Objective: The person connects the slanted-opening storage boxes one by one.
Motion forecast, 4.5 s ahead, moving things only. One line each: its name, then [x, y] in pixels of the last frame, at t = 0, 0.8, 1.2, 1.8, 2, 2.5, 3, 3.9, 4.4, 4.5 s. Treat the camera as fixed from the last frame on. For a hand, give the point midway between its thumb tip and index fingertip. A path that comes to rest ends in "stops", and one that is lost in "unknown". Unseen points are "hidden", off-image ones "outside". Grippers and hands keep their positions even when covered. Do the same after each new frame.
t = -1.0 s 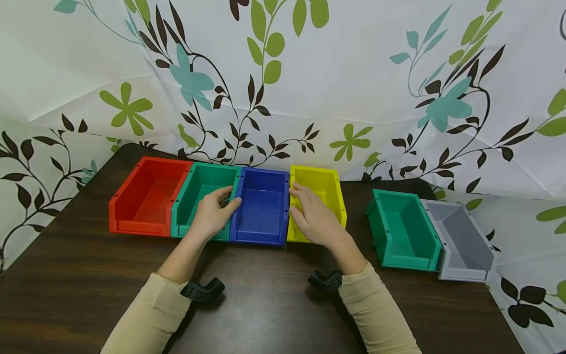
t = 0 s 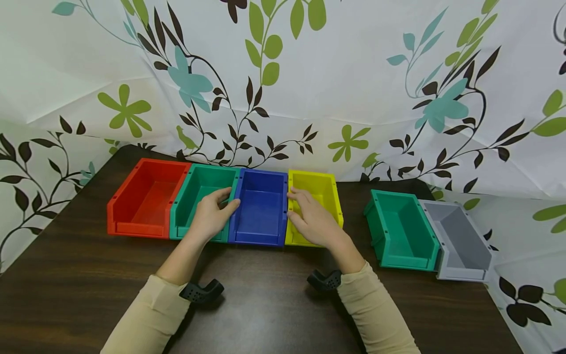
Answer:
red storage box: [149, 198] [149, 198] [149, 198] [149, 198] [149, 198] [142, 198] [137, 198] [132, 196] stops
green storage box: [202, 201] [202, 201] [202, 201] [202, 201] [202, 201] [195, 201] [190, 200] [185, 200] stops
blue storage box: [259, 207] [259, 207] [259, 207] [259, 207] [259, 207] [253, 208] [248, 208] [243, 207] stops
yellow storage box: [314, 208] [312, 210] [312, 211] [313, 211] [311, 212] [305, 212] [301, 213] [296, 213] stops
left hand: [230, 194] [230, 194] [230, 194] [229, 195] [229, 194] [222, 194] [216, 194] [210, 193] stops
right hand: [286, 204] [285, 206] [284, 207] [284, 206] [289, 205] [302, 198] [330, 192] [407, 207] stops

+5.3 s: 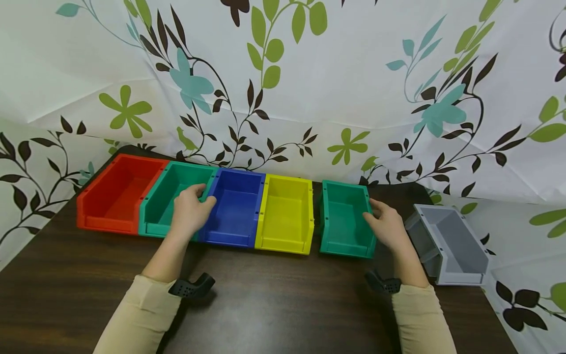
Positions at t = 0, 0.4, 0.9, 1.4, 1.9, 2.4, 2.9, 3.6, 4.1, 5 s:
green storage box: [347, 219] [344, 217] [340, 216] [339, 213] [340, 210] [342, 208] [342, 207] [340, 208] stops
left hand: [201, 191] [203, 189] [232, 193] [252, 206] stops
right hand: [370, 206] [369, 205] [364, 204] [363, 202] [366, 200] [367, 197] [367, 197] [366, 198] stops

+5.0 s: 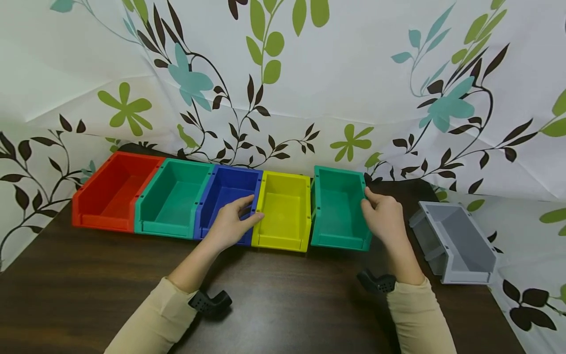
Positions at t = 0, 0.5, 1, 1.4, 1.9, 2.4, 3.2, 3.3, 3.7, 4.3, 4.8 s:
right hand: [366, 193] [351, 190] [316, 197] [313, 196] [314, 197] [313, 197] [312, 200] [312, 200] [311, 201] [310, 203] [309, 206]

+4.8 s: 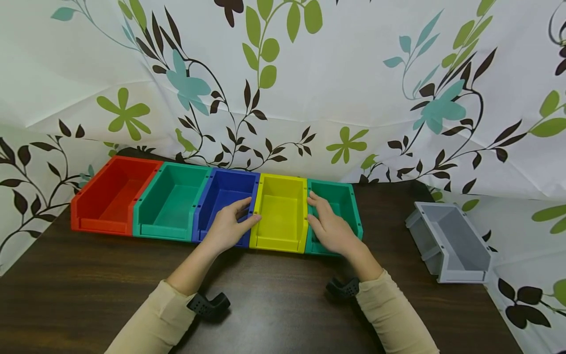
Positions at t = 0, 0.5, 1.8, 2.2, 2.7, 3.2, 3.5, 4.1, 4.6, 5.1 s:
red storage box: [116, 197] [116, 197] [103, 189] [95, 187] [92, 185] stops
green storage box: [172, 202] [172, 202] [156, 196] [148, 194] stops
blue storage box: [227, 207] [227, 207] [210, 202] [201, 200] [198, 200] stops
yellow storage box: [280, 212] [280, 212] [261, 210] [253, 209] [251, 208] stops
green storage box: [333, 217] [334, 218] [314, 217] [305, 217] stops
gray storage box: [451, 242] [451, 242] [446, 241] [412, 227] [379, 220] [368, 219] [365, 217] [361, 213] stops
right hand: [306, 208] [309, 206] [480, 229] [441, 222] [403, 213] [393, 209] [390, 207] [389, 203] [387, 203] [383, 202]

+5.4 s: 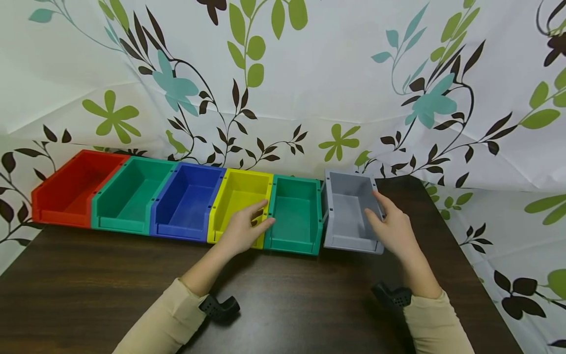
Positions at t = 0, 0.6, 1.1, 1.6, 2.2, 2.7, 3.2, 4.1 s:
right hand: [371, 200] [366, 194] [332, 199] [330, 202] [327, 206] [326, 206] [324, 207] [317, 215]

